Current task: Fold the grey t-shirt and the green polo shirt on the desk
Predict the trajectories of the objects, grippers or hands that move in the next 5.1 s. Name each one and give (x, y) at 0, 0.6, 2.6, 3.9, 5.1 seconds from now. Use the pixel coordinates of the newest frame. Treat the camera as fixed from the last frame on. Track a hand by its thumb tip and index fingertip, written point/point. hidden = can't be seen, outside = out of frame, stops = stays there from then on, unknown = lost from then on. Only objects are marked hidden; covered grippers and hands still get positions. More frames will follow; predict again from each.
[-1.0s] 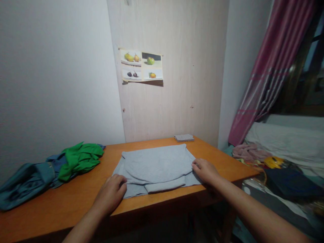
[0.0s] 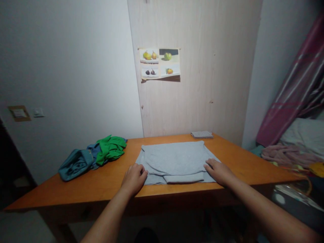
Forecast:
grey t-shirt: (176, 162) (175, 162) (175, 169) (173, 168) (175, 167)
right hand: (205, 166)/(205, 164) (205, 166)/(205, 165) (190, 147)/(193, 144) (194, 143)/(193, 143) (216, 155)/(213, 154)

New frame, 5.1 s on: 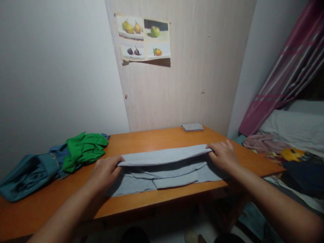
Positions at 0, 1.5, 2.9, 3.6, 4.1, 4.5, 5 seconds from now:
left hand: (120, 166)/(125, 165) (111, 190)/(116, 183) (108, 183)/(109, 179) (168, 165)/(169, 156) (169, 169)/(166, 158) stops
right hand: (210, 151)/(206, 150) (238, 169)/(231, 163) (226, 169)/(223, 166) (170, 160)/(169, 153) (171, 165)/(173, 155) (187, 159)/(189, 152) (193, 157)/(197, 150)

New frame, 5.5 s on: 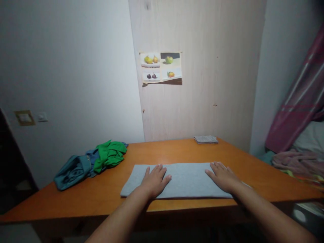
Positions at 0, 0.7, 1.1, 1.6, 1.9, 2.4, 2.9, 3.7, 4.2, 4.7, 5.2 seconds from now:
grey t-shirt: (182, 180) (183, 181) (184, 182) (187, 181) (185, 180) (184, 180) (184, 181) (175, 180) (179, 178) (180, 178) (179, 162)
left hand: (171, 177)/(167, 170) (158, 176)/(153, 170) (161, 175)/(157, 168) (169, 174)/(165, 166) (171, 175)/(165, 167) (180, 173)/(172, 166) (173, 175)/(168, 168) (143, 182)/(142, 172) (142, 198)/(144, 190) (141, 192)/(141, 195) (139, 157)/(139, 158)
right hand: (207, 171)/(211, 164) (208, 172)/(212, 165) (208, 173)/(212, 166) (207, 172)/(211, 165) (207, 172)/(211, 165) (207, 171)/(211, 164) (207, 171)/(211, 164) (210, 171)/(211, 165) (236, 196)/(229, 184) (236, 191)/(234, 191) (228, 149)/(227, 150)

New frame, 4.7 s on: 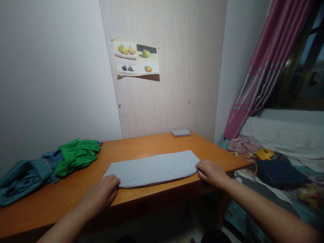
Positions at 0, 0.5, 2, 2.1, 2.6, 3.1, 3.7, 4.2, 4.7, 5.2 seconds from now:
grey t-shirt: (156, 169) (155, 154) (154, 174) (154, 173) (153, 172) (155, 173) (151, 174) (154, 173) (153, 173) (152, 174)
left hand: (117, 188)/(117, 191) (113, 154)/(113, 155) (116, 161)/(112, 165) (118, 158)/(116, 161) (150, 174)/(148, 164) (137, 173)/(134, 164) (111, 173)/(107, 168) (121, 180)/(121, 172) (113, 173)/(115, 170) (111, 172)/(115, 169)
right hand: (199, 171)/(198, 172) (194, 139)/(194, 140) (191, 148)/(191, 150) (189, 146)/(188, 148) (163, 169)/(163, 161) (178, 161)/(181, 154) (180, 162)/(182, 155) (181, 162)/(182, 155) (189, 156)/(188, 152) (188, 156)/(185, 155)

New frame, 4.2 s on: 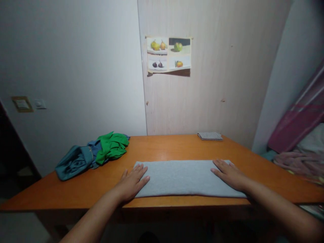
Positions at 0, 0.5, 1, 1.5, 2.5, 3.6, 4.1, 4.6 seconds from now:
grey t-shirt: (182, 178) (181, 177) (179, 178) (177, 145) (181, 170) (176, 170) (183, 169) (191, 169)
left hand: (149, 178)/(147, 168) (141, 168)/(142, 165) (139, 167)/(142, 165) (137, 142)/(137, 142) (132, 175)/(134, 176) (148, 168)/(141, 161) (159, 169)/(160, 162) (190, 160)/(186, 157)
right hand: (213, 170)/(214, 162) (224, 166)/(221, 160) (223, 166)/(217, 163) (225, 139)/(224, 139) (248, 173)/(243, 174) (195, 167)/(198, 161) (201, 169)/(203, 162) (243, 165)/(238, 167)

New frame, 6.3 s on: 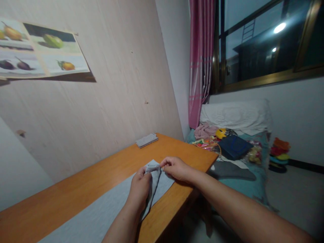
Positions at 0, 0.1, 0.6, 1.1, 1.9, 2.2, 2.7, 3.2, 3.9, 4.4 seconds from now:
left hand: (153, 174)/(154, 170) (153, 174)/(154, 170) (156, 172)/(158, 168) (159, 174)/(159, 173) (159, 177)/(161, 172) (164, 176)/(164, 176) (162, 180)/(160, 174) (154, 172)/(153, 173) (151, 167)/(153, 173) (152, 168)/(153, 172)

